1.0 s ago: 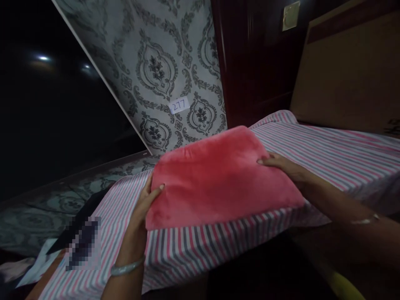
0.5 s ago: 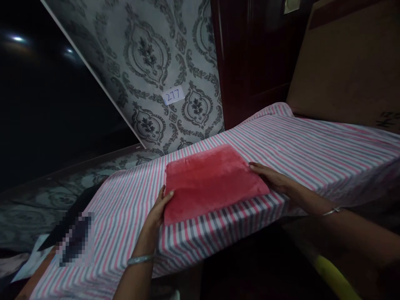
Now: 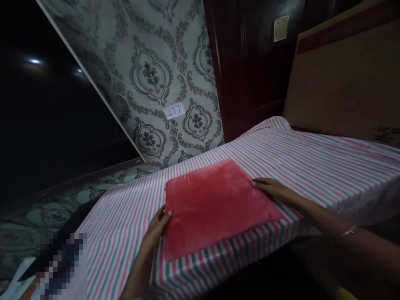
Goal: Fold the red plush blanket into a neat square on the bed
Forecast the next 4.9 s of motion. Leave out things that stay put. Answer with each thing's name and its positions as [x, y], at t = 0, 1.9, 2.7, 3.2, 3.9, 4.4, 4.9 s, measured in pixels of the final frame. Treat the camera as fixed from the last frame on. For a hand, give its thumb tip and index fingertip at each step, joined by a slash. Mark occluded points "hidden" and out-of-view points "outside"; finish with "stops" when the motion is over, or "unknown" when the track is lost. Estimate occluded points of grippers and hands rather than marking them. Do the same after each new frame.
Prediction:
left hand: [174, 210]/[170, 204] [172, 176]/[170, 179] [177, 207]/[169, 199] [175, 215]/[170, 206] [178, 224]/[172, 212] [202, 182]/[197, 171] [206, 182]/[198, 174]
right hand: [250, 183]/[248, 184] [225, 161]/[227, 164] [249, 184]/[246, 174] [255, 192]/[252, 180] [261, 199]/[257, 184] [208, 174]/[205, 163] [211, 176]/[209, 168]

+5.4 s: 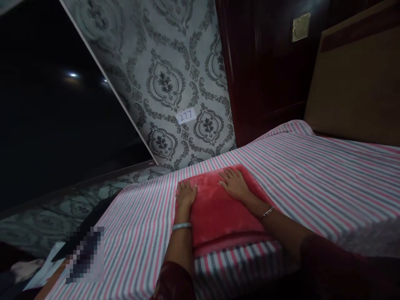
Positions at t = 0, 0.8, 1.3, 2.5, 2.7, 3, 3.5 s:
left hand: [195, 185]/[187, 181] [198, 180]/[195, 178] [205, 185]/[197, 177] [173, 222]/[173, 217] [177, 222]/[177, 217] [182, 226]/[186, 227] [182, 227]/[184, 225]
right hand: [221, 182]/[219, 173] [227, 171]/[227, 170] [228, 180]/[228, 172] [234, 205]/[229, 192] stops

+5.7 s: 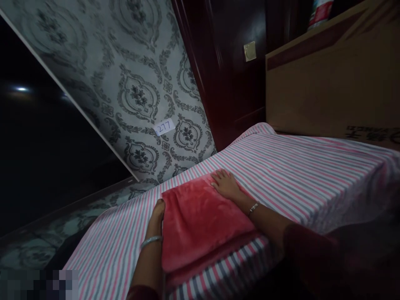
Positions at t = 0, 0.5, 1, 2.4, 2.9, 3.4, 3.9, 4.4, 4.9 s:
right hand: [211, 181]/[211, 172] [213, 183]/[212, 175] [213, 183]/[212, 175] [214, 184]/[214, 176] [214, 183]/[213, 176] [214, 184]/[213, 176] [214, 184]/[213, 176] [213, 184]/[213, 176] [228, 215]/[221, 199]

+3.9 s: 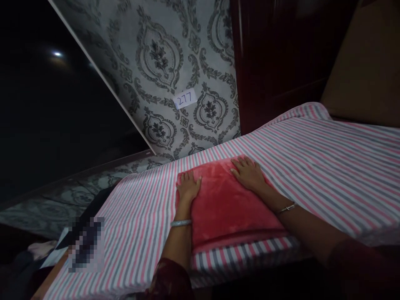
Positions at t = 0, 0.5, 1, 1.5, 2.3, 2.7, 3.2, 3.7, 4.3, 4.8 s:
left hand: [199, 177]/[191, 172] [200, 177]/[191, 170] [211, 208]/[203, 190] [225, 216]/[219, 196] [205, 176]/[202, 166] [205, 176]/[199, 170] [205, 175]/[199, 168] [195, 178]/[188, 173] [211, 205]/[203, 187] [206, 219]/[201, 200]
right hand: [232, 169]/[232, 160] [232, 169]/[232, 160] [245, 204]/[239, 186] [238, 213]/[230, 195] [214, 176]/[210, 165] [210, 177]/[209, 168] [226, 165]/[227, 159] [227, 166]/[228, 160] [234, 202]/[229, 184] [252, 216]/[243, 195]

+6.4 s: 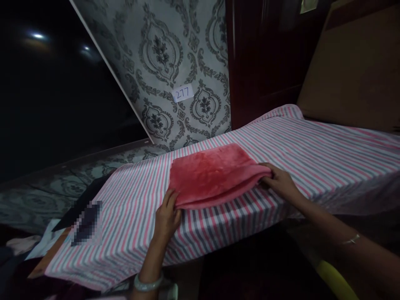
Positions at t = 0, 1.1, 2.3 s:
red plush blanket: [214, 175] [229, 193] [226, 184]
left hand: [175, 206]/[179, 191] [200, 161]/[199, 165] [198, 167]/[192, 164]
right hand: [260, 175]/[254, 164] [263, 183]/[263, 175] [247, 162]/[246, 154]

